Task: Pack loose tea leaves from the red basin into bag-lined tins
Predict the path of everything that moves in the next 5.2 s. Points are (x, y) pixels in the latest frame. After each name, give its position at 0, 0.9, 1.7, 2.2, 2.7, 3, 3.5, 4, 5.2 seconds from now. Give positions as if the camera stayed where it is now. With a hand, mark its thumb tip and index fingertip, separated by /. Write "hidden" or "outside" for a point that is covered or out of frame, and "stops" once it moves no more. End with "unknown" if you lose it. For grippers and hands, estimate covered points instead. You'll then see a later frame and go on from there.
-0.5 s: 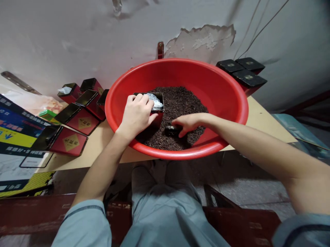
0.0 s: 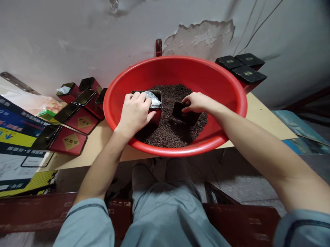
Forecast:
red rectangular tea tin: (153, 114) (152, 115) (144, 115) (140, 118) (143, 119) (143, 115) (141, 118) (138, 110) (261, 86)
black tin lid with gold emblem: (181, 111) (165, 92) (138, 102) (137, 105) (133, 104) (137, 101) (137, 104) (134, 95) (279, 65)
left hand: (153, 111)/(151, 105) (149, 113)/(150, 106) (143, 118)/(133, 89) (135, 99)/(137, 89) (135, 101)/(136, 91) (136, 108)/(134, 88) (135, 114)/(134, 91) (112, 87)/(125, 86) (250, 82)/(250, 80)
right hand: (182, 111)/(181, 107) (163, 110)/(166, 75) (147, 111)/(136, 94) (139, 118)/(137, 94) (133, 105)/(137, 92) (138, 102)/(140, 90) (145, 117)/(138, 87) (143, 110)/(137, 82) (266, 75)/(292, 66)

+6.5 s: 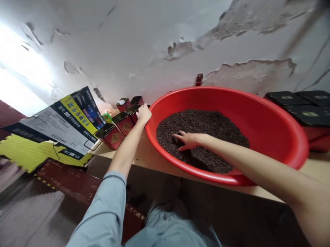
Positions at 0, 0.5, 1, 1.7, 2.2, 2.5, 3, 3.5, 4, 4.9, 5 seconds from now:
red rectangular tea tin: (143, 120) (141, 129) (142, 114) (191, 126) (193, 126) (194, 125) (193, 127) (189, 122) (191, 123) (195, 124) (194, 122)
black tin lid with gold underside: hidden (140, 117) (151, 98) (196, 108) (231, 121) (222, 129) stops
left hand: (150, 111)/(149, 106) (136, 126)/(138, 123) (136, 110)/(141, 115) (182, 113)/(190, 112) (184, 112)/(192, 108) (184, 111)/(192, 107) (192, 112)/(193, 117) (198, 132)/(191, 124) (198, 109)/(194, 106) (184, 109)/(193, 100) (185, 107)/(192, 99)
right hand: (179, 148)/(174, 134) (143, 126)/(141, 123) (153, 116)/(145, 118) (201, 106)/(199, 103) (226, 106)/(224, 104) (211, 109)/(202, 111) (203, 118)/(201, 121) (218, 101)/(216, 100) (201, 111)/(204, 109) (215, 119)/(211, 110) (212, 117)/(208, 108)

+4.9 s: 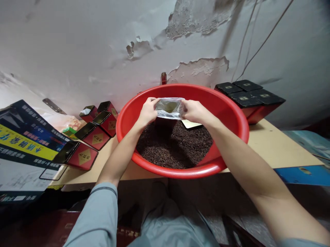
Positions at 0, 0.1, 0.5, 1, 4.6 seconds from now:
right hand: (183, 116)/(178, 108) (180, 114)/(175, 106) (182, 108)/(175, 98) (176, 112)/(171, 103) (176, 124)/(169, 105)

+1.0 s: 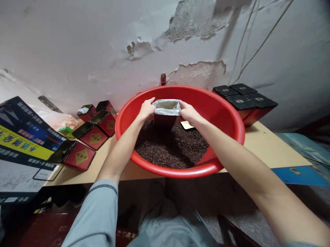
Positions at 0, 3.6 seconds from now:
right hand: (175, 113)/(171, 103) (175, 124)/(169, 106)

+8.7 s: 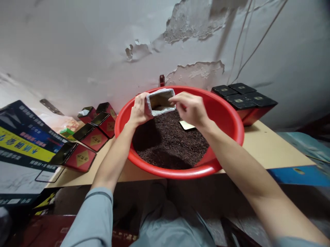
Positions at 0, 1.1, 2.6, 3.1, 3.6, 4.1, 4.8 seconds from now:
red rectangular tea tin: (159, 106) (156, 129) (154, 129) (152, 131) (153, 130) stops
clear plastic liner bag: (161, 102) (155, 122) (153, 122) (149, 123) (153, 120) stops
right hand: (175, 105)/(165, 101) (165, 139)/(157, 114) (165, 134)/(156, 115) (154, 126)/(149, 122) (151, 133)/(148, 125) (150, 132)/(148, 127) (169, 123)/(171, 116)

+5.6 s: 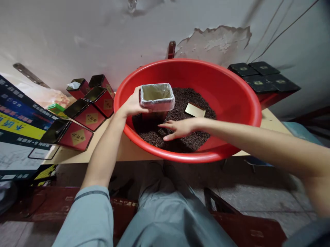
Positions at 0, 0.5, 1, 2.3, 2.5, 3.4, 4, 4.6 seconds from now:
handful of dark tea leaves: hidden hidden hidden (170, 124) (181, 110) (156, 86) (156, 92) hidden
right hand: (163, 139)/(160, 127) (160, 148)/(157, 137) (160, 149)/(158, 138) (170, 132)/(165, 127) (177, 119)/(174, 113) (147, 92)/(147, 84) (151, 88)/(148, 86) unknown

